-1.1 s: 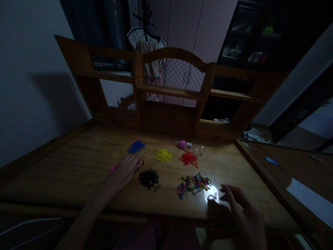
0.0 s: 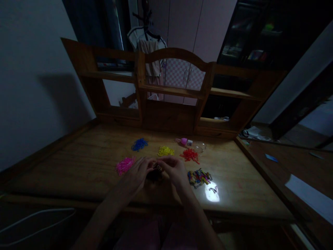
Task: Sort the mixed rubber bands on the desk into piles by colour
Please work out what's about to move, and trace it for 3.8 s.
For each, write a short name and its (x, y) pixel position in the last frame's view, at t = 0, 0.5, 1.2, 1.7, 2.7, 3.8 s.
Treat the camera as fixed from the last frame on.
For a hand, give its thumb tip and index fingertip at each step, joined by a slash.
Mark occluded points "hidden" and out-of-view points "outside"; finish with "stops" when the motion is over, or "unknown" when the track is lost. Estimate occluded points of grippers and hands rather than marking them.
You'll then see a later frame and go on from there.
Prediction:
left hand: (151, 168)/(155, 163) (138, 162)/(143, 158) (151, 169)/(158, 164) (192, 178)/(197, 175) (198, 171)/(200, 170) (179, 172)/(181, 168)
right hand: (159, 161)/(158, 160) (164, 167)/(161, 168) (224, 165)/(221, 167) (208, 181)/(207, 182) (215, 180)/(213, 177) (213, 176)/(214, 179)

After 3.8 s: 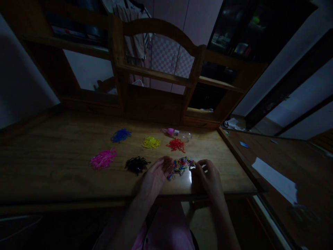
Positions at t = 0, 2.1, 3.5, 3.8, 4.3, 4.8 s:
right hand: (197, 163)/(198, 166) (211, 163)/(206, 164) stops

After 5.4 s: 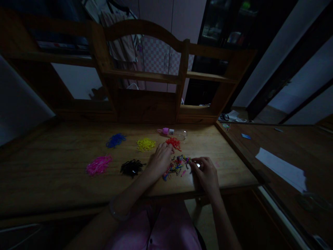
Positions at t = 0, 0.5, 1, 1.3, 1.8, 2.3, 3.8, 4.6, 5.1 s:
black rubber band: (188, 160) (198, 159) (192, 171) (190, 165) (155, 165) hidden hidden hidden hidden
left hand: (170, 154)/(173, 155) (173, 158)/(176, 158) (173, 158)/(179, 152) (172, 153)/(176, 151) (129, 158)/(132, 156) (129, 166)/(132, 163) (173, 166)/(175, 164) (175, 164)/(175, 165) (173, 156)/(173, 155)
right hand: (193, 162)/(194, 162) (201, 160)/(201, 159) (196, 172)/(192, 173) (196, 167)/(192, 164) (161, 166)/(156, 164) (168, 167)/(165, 167) (181, 161)/(179, 162) (184, 158)/(182, 159) (187, 155)/(185, 156)

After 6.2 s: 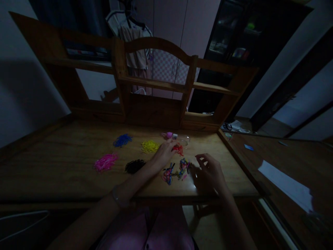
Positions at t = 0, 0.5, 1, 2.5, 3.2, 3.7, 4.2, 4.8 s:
left hand: (177, 151)/(180, 150) (170, 164)/(172, 165) (167, 170)/(168, 172) (172, 162)/(171, 160) (162, 166)/(164, 166) (124, 139)/(124, 139) (172, 162)/(174, 162) (172, 160)/(175, 160)
right hand: (199, 160)/(195, 158) (189, 163)/(187, 165) (192, 158)/(190, 155) (172, 163)/(171, 161) (178, 148)/(177, 148) (179, 162)/(176, 164) (178, 171)/(175, 172) (187, 166)/(183, 166)

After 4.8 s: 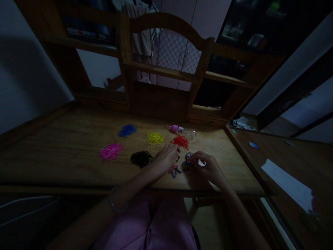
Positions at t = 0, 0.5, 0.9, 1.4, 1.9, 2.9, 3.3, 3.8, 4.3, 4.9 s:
small bunch of blue rubber bands: hidden hidden hidden (167, 153) (173, 161) (178, 157) (179, 164) (127, 128) hidden hidden
right hand: (193, 161)/(189, 161) (193, 161)/(190, 160) (189, 164)/(185, 162) (187, 161)/(185, 162) (192, 157)/(190, 156) (188, 160)/(186, 158) (189, 160)/(186, 158) (206, 154)/(202, 155) (196, 159)/(192, 158) (209, 155)/(208, 156)

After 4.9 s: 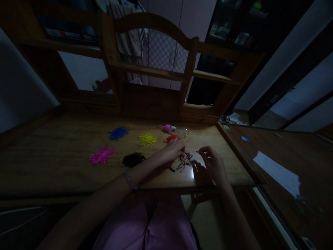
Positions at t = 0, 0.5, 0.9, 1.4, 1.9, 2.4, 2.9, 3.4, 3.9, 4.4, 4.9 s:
small bunch of blue rubber bands: hidden (183, 146) (177, 160) (118, 131) hidden hidden hidden hidden hidden hidden hidden
small bunch of pink rubber bands: hidden hidden hidden hidden hidden hidden (170, 156) (170, 155) (179, 153) (178, 152) hidden
left hand: (185, 154)/(184, 154) (182, 148)/(187, 147) (176, 155)/(181, 154) (112, 118)/(116, 120) (125, 123)/(127, 124) (171, 170)/(175, 170) (171, 154)/(172, 153) (169, 155)/(173, 152) (180, 157)/(183, 157) (182, 153)/(181, 153) unknown
right hand: (201, 152)/(200, 153) (199, 152)/(200, 152) (187, 160)/(184, 160) (199, 157)/(196, 158) (202, 151)/(200, 150) (193, 155)/(190, 154) (191, 153)/(189, 153) (194, 149)/(194, 150) (194, 153)/(194, 155) (194, 164)/(193, 164) (193, 152)/(190, 152)

